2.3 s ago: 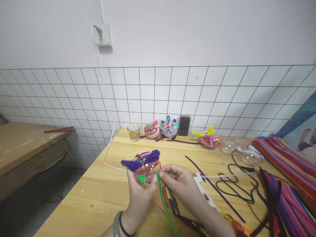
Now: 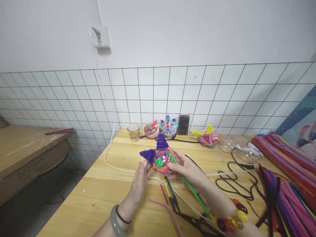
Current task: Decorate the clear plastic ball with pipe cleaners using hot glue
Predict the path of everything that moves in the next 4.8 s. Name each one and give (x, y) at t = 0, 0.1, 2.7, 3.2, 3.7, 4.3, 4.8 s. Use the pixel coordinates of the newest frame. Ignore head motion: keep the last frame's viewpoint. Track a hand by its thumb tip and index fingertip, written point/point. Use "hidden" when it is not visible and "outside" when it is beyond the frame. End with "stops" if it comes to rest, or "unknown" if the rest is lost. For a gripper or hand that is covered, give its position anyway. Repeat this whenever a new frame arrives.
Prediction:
decorated clear plastic ball with purple ears: (164, 161) (166, 161) (171, 198) (168, 188) (159, 173) (154, 167) (152, 164)
green pipe cleaner: (190, 186) (192, 185) (181, 204) (192, 191) (173, 147) (158, 136) (157, 137)
white hot glue gun: (194, 177) (194, 177) (194, 177) (194, 177) (194, 177) (194, 179) (203, 164)
left hand: (141, 160)/(154, 157) (135, 155)/(140, 154) (171, 211)/(179, 182) (168, 197)/(172, 172) (156, 175)/(159, 161) (149, 167)/(154, 156) (149, 163)/(151, 155)
right hand: (166, 164)/(165, 149) (169, 165)/(165, 149) (179, 223)/(160, 193) (178, 195)/(169, 172) unknown

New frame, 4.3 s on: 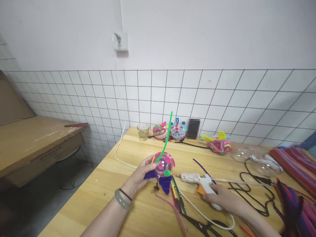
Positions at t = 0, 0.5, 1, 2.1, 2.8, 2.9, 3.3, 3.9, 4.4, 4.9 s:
green pipe cleaner: (168, 136) (168, 137) (172, 139) (176, 142) (176, 142) (174, 142) (174, 141) (171, 140) stops
white hot glue gun: (203, 182) (216, 167) (200, 181) (196, 180) (196, 180) (196, 180) (196, 179) (196, 180) (193, 180) (192, 180)
right hand: (202, 194)/(207, 198) (210, 179)/(215, 192) (197, 196)/(200, 206) (195, 195)/(191, 187) (196, 195)/(192, 188) (196, 196)/(192, 190) (195, 196)/(192, 192) (196, 198)/(197, 203) (195, 196)/(193, 195) (194, 198)/(193, 194)

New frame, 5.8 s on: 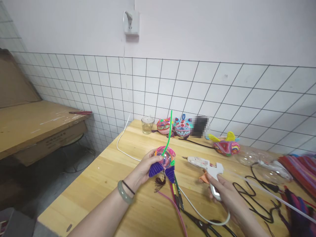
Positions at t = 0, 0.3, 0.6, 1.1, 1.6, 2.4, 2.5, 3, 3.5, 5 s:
decorated clear plastic ball with purple ears: (165, 159) (165, 160) (169, 165) (169, 168) (167, 164) (165, 160) (165, 160) (164, 160) (167, 161) (169, 169)
green pipe cleaner: (170, 134) (174, 135) (181, 141) (180, 164) (214, 184) (177, 163) (177, 163) (176, 161) (179, 161) (217, 180)
white hot glue gun: (210, 170) (204, 174) stops
left hand: (165, 158)/(166, 151) (166, 161)/(166, 151) (170, 167)/(168, 155) (172, 170)/(168, 158) (170, 164)/(165, 155) (168, 160)/(162, 152) (168, 160)/(161, 152) (167, 159)/(160, 152) (167, 156)/(162, 155) (174, 165)/(172, 160)
right hand: (204, 174)/(204, 176) (200, 177)/(206, 188) (200, 169)/(200, 161) (182, 165)/(179, 164) (178, 168)/(175, 169) (173, 167)/(170, 169) (172, 166)/(169, 168) (171, 165)/(168, 166) (175, 165)/(173, 168) (182, 173)/(178, 172)

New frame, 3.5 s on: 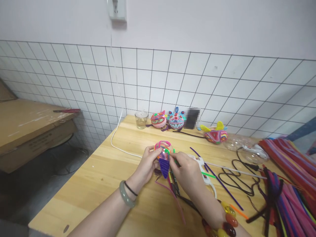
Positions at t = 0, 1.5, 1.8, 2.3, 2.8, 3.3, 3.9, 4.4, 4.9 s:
decorated clear plastic ball with purple ears: (163, 153) (166, 160) (165, 160) (165, 159) (164, 155) stops
green pipe cleaner: (175, 152) (210, 165) (210, 165) (210, 167) (209, 173) (207, 173) (206, 173) (180, 165) (179, 164)
left hand: (162, 148)/(158, 148) (170, 156)/(167, 152) (170, 158)/(167, 152) (170, 156)/(165, 151) (169, 153)/(163, 146) (167, 153)/(161, 145) stops
right hand: (171, 156)/(169, 159) (178, 163)/(174, 163) (178, 163)/(174, 163) (178, 162)/(173, 161) (174, 161)/(172, 161) stops

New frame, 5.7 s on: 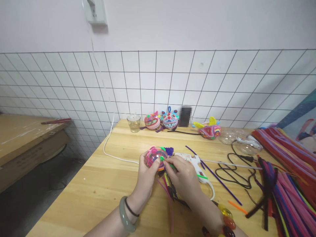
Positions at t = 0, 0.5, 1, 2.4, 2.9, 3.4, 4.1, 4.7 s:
left hand: (158, 157)/(152, 151) (159, 157)/(151, 151) (159, 158)/(150, 151) (162, 160)/(153, 152) (160, 158)/(155, 152) (160, 158)/(154, 149) (163, 161)/(155, 152) (165, 163)/(159, 148)

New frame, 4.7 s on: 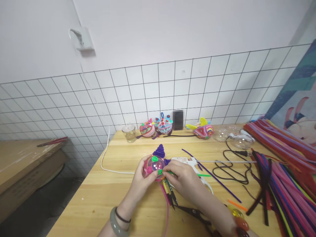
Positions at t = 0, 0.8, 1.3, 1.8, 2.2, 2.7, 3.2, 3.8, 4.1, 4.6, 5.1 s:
decorated clear plastic ball with purple ears: (155, 169) (154, 169) (152, 168) (151, 168) (151, 169) (151, 168) (152, 169) (152, 169) (153, 168) (150, 168) (144, 164)
green pipe cleaner: (174, 174) (177, 173) (177, 173) (174, 171) (172, 169) (172, 169) (173, 168) (181, 164) (178, 158) (170, 147) (158, 142)
left hand: (159, 171)/(153, 156) (157, 170)/(151, 157) (155, 169)/(148, 158) (154, 168)/(147, 158) (154, 168)/(146, 160) (154, 168)/(144, 156) (155, 168)/(148, 158) (154, 167)/(147, 159) (153, 165)/(146, 159) (150, 164)/(144, 157) (143, 160)/(138, 155)
right hand: (165, 172)/(161, 173) (164, 172)/(161, 174) (164, 172)/(158, 169) (164, 172)/(158, 169) (165, 172)/(159, 170) (163, 171)/(159, 169) (164, 170)/(159, 169) (165, 169)/(160, 164) (170, 165)/(163, 162) (180, 156)/(175, 153) (194, 167)/(197, 168)

